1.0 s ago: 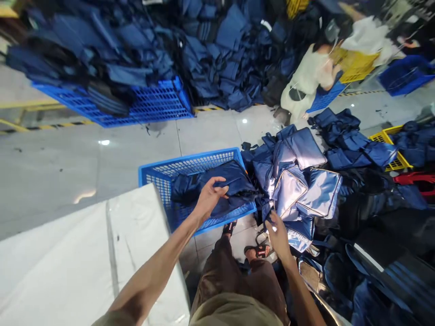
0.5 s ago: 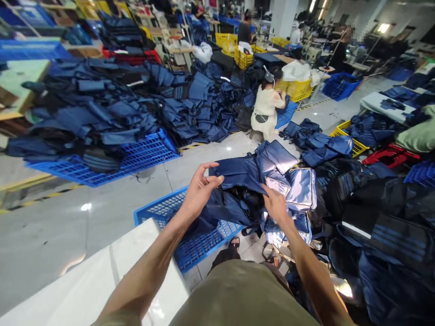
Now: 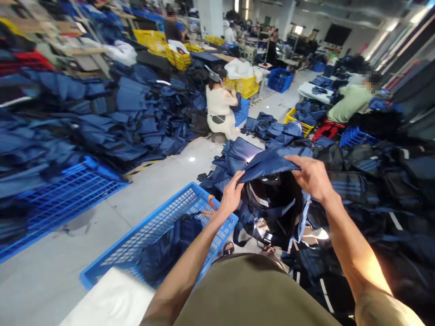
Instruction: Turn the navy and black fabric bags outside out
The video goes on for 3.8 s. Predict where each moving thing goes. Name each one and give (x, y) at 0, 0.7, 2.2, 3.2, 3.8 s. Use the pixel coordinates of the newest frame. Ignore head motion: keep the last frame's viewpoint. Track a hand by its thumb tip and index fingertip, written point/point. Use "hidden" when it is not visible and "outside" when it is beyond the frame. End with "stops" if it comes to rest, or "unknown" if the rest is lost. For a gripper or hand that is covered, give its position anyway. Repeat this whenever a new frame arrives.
navy and black fabric bag: (273, 188) (306, 204) (324, 239) (335, 249) (327, 264)
left hand: (243, 180)/(244, 172) (305, 168)/(299, 170) (316, 200)/(313, 198) (316, 204)/(318, 204) unknown
right hand: (294, 171)/(283, 158) (327, 222)/(338, 208) (313, 243)/(315, 241) (389, 289)/(414, 291) (369, 294)/(362, 281)

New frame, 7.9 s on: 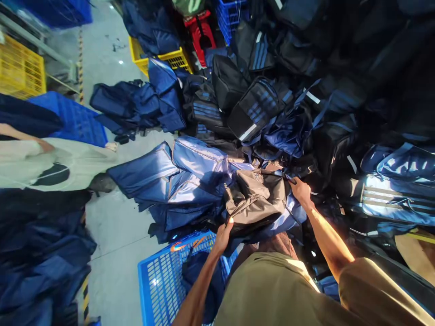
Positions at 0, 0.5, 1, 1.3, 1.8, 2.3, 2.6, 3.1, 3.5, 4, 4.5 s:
navy and black fabric bag: (262, 201) (252, 201) (257, 203) (251, 204) (273, 209) (261, 224) (264, 216) (267, 205) (267, 206) (271, 201) (271, 206)
left hand: (234, 217)/(238, 224) (246, 225)/(246, 235) unknown
right hand: (290, 181)/(292, 183) (274, 183)/(275, 183) (286, 190)/(298, 182) (272, 208)/(286, 204) (305, 210)/(315, 204) (285, 224)/(290, 195) (285, 198)/(283, 179) (279, 172)/(275, 167) (279, 175)/(275, 168) (273, 163)/(271, 161) (276, 166)/(277, 162)

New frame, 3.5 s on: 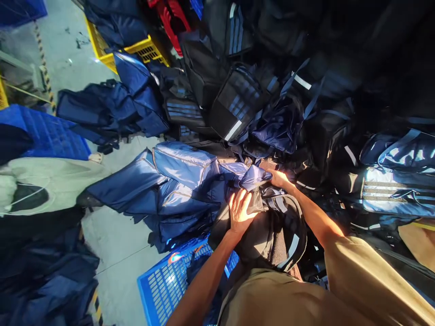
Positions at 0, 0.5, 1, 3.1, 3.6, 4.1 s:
navy and black fabric bag: (258, 217) (261, 213) (263, 216) (268, 218) (271, 221) (257, 268)
left hand: (259, 208)/(252, 196) (258, 205)/(251, 193) (257, 213)/(252, 201) (245, 225)/(247, 221) (249, 227)/(246, 220) (188, 274)/(194, 249)
right hand: (270, 180)/(265, 172) (261, 169)/(259, 166) (266, 169)/(268, 165) unknown

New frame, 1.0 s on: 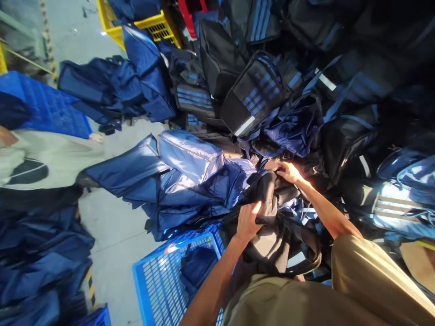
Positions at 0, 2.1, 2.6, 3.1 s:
navy and black fabric bag: (271, 220) (276, 222) (279, 225) (279, 292)
left hand: (265, 216)/(261, 203) (251, 227)/(253, 223) (255, 230)/(252, 221) (196, 284)/(201, 253)

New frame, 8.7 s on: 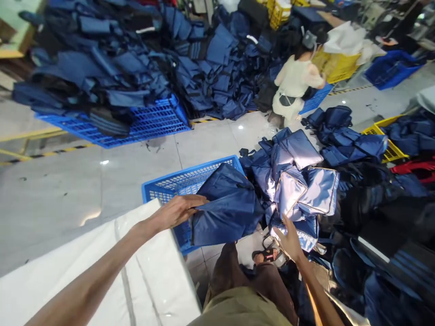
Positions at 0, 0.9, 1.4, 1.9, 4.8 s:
navy and black fabric bag: (226, 206) outside outside outside (355, 300)
left hand: (200, 210)/(210, 208) (331, 232)/(366, 216) outside/(429, 314) outside (350, 313)/(355, 315)
right hand: (275, 229)/(278, 215) outside unknown

